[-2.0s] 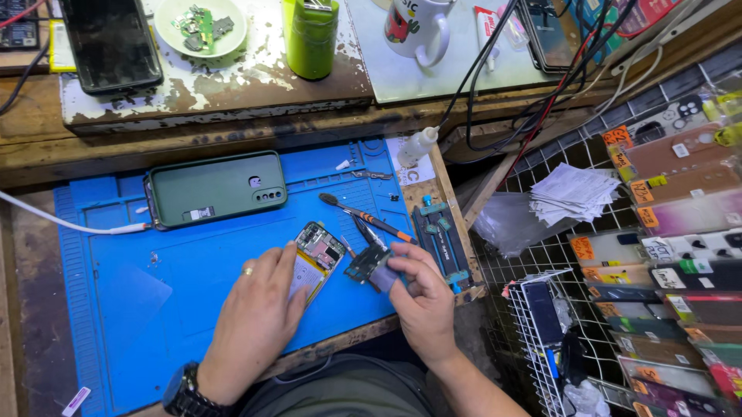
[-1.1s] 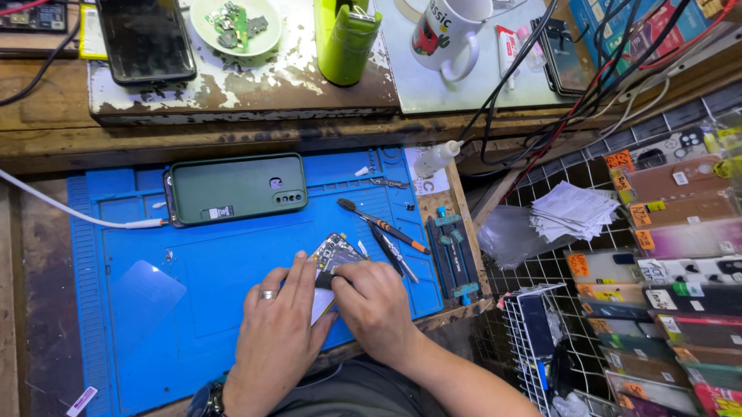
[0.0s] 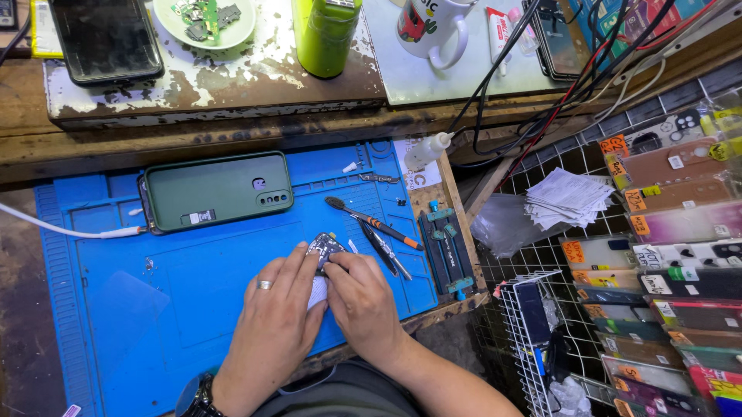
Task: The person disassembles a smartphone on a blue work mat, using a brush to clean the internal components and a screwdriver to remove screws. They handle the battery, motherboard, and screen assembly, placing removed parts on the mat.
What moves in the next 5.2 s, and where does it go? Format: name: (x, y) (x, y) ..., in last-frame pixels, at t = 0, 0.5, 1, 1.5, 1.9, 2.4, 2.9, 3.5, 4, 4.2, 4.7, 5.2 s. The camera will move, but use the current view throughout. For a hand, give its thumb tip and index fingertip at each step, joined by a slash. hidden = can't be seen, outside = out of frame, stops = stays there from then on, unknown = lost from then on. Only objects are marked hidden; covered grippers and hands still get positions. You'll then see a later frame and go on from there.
silver precision screwdriver: (394, 259) (394, 259) (394, 259) (394, 259) (394, 259) (394, 259) (394, 259) (415, 262) (414, 245) (380, 232) (331, 226) (359, 217)
left hand: (321, 303)/(313, 253) (319, 294)/(316, 252) (317, 295)/(316, 248) (320, 299)/(320, 258) (319, 300)/(319, 255) (333, 322)/(328, 270) (338, 322)/(331, 268) (346, 330)/(341, 265) (351, 331)/(337, 269) (348, 332)/(331, 272) (210, 322)/(195, 298) (155, 307)/(153, 307)
right hand: (329, 282)/(326, 262) (325, 281)/(322, 262) (321, 290)/(324, 263) (341, 290)/(342, 257) (341, 291)/(333, 262) (351, 288)/(339, 261) (398, 271)/(399, 254) (421, 265)/(426, 243) (413, 244)/(429, 215) (384, 231)/(399, 197) (335, 223)/(347, 186) (363, 213)/(378, 179)

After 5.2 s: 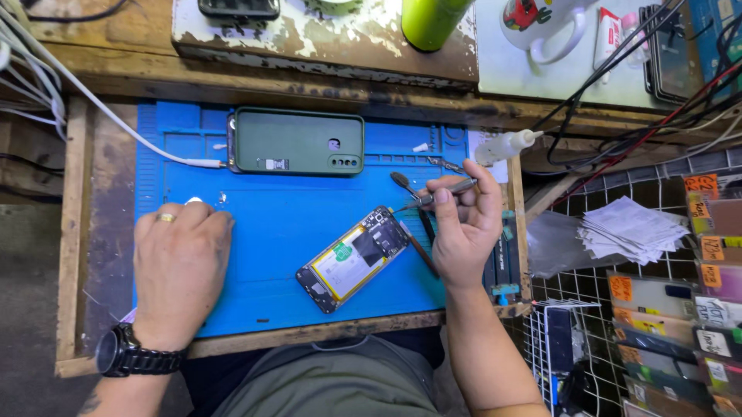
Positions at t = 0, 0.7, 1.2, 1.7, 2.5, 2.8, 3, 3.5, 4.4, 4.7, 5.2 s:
silver precision screwdriver: (438, 195) (444, 202) (450, 214) (438, 216) (441, 218) (437, 219) (440, 218) (437, 218) (426, 208) (427, 207) (418, 211)
left hand: (227, 228)/(225, 228) (316, 234)/(315, 225) (379, 239)/(385, 212) (381, 241)/(385, 216) (379, 236)/(385, 218) (379, 235)/(385, 219) (378, 232)/(385, 218) (380, 231)/(387, 216) (374, 224)/(401, 193) (374, 225)/(400, 192) (379, 221)/(395, 192)
right hand: (441, 192)/(465, 162) (452, 199)/(476, 167) (461, 211)/(484, 180) (447, 213)/(471, 181) (446, 218)/(476, 186) (442, 220)/(470, 188) (444, 220)/(473, 190) (442, 220)/(471, 190) (420, 205)/(438, 185) (418, 206)/(433, 188) (409, 208)/(420, 194)

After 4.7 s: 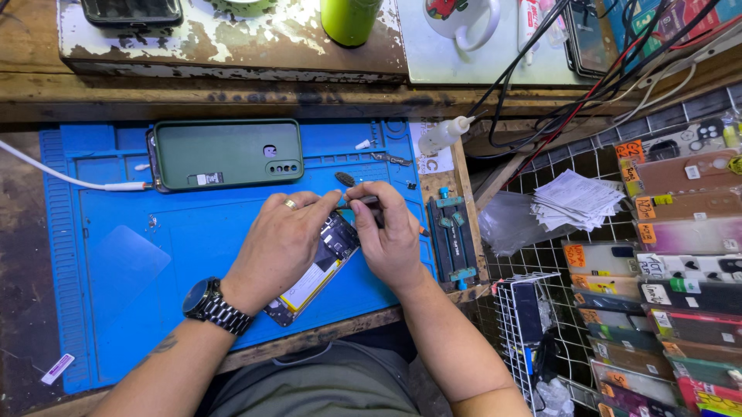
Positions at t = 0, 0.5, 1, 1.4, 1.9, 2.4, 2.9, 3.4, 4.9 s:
silver precision screwdriver: (364, 203) (355, 207) hidden hidden hidden hidden (356, 198) (385, 228) (364, 227)
left hand: (315, 228)/(336, 191) (320, 223)/(331, 192) (315, 272)/(313, 244) (313, 274)/(309, 250) (259, 260)/(252, 242) (127, 243)/(123, 232) (135, 236)/(123, 241) (300, 255)/(303, 260) (318, 244)/(316, 237)
right hand: (356, 202)/(366, 182) (346, 206)/(353, 190) (324, 203)/(349, 207) (322, 212)/(336, 194) (322, 208)/(339, 197) (327, 207)/(333, 191) (362, 207)/(366, 198) (376, 242)/(413, 200) (361, 240)/(389, 202)

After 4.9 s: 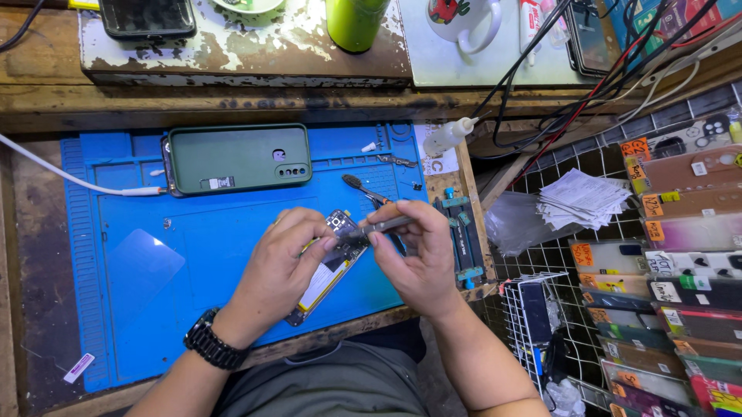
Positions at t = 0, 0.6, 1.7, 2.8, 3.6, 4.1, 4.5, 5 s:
silver precision screwdriver: (377, 227) (357, 214) hidden hidden (342, 223) (367, 237) (372, 236) (365, 230)
left hand: (332, 244)/(330, 237) (318, 236)/(332, 218) (302, 317)/(309, 291) (162, 241)/(163, 241) (290, 253)/(292, 258) (303, 257)/(310, 261) (307, 257)/(312, 262) (314, 256)/(313, 253)
right hand: (373, 240)/(401, 202) (354, 220)/(363, 197) (330, 218)/(350, 212) (333, 219)/(348, 213) (350, 232)/(347, 218) (358, 251)/(388, 212) (363, 251)/(394, 212) (354, 246)/(375, 206)

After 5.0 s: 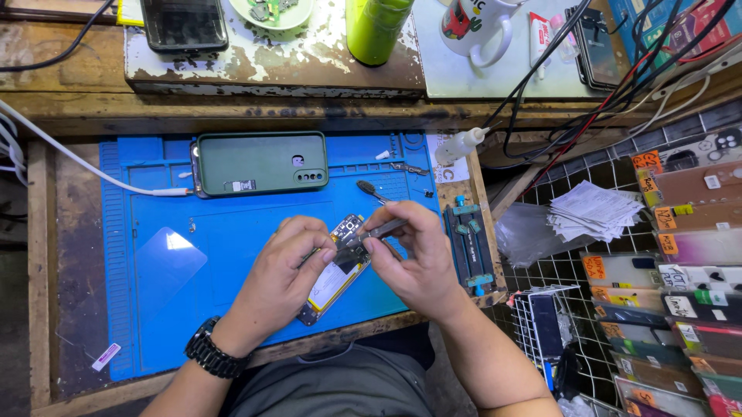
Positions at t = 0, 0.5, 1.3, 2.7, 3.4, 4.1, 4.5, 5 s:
silver precision screwdriver: (380, 229) (358, 222) hidden hidden hidden (403, 220) (410, 231) (401, 236)
left hand: (331, 254)/(330, 251) (319, 247)/(335, 230) (316, 245)/(323, 231) (181, 251)/(178, 241) (189, 247)/(180, 255) (309, 254)/(310, 250) (340, 261)/(345, 257) (342, 253)/(349, 254)
right hand: (369, 245)/(391, 206) (355, 229)/(362, 207) (346, 244)/(355, 234) (336, 235)/(349, 228) (345, 236)/(360, 229) (396, 231)/(410, 203) (401, 243)/(424, 211) (400, 248)/(421, 215)

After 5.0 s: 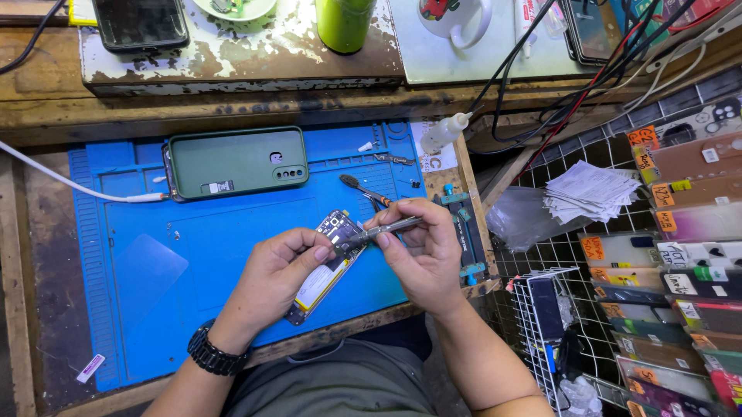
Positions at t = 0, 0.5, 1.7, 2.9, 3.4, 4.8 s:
opened smartphone with exposed battery: (322, 268) (322, 268) (327, 269) (301, 274) stops
silver precision screwdriver: (381, 231) (377, 235) (366, 237) hidden hidden hidden
left hand: (325, 250)/(333, 251) (328, 253)/(333, 254) (320, 262)/(340, 241) (198, 248)/(192, 229) (152, 240)/(148, 232) (155, 230)/(148, 236)
right hand: (383, 242)/(400, 207) (377, 245)/(394, 209) (357, 244)/(365, 224) (343, 252)/(355, 247) (334, 251)/(351, 245) (345, 258)/(352, 247)

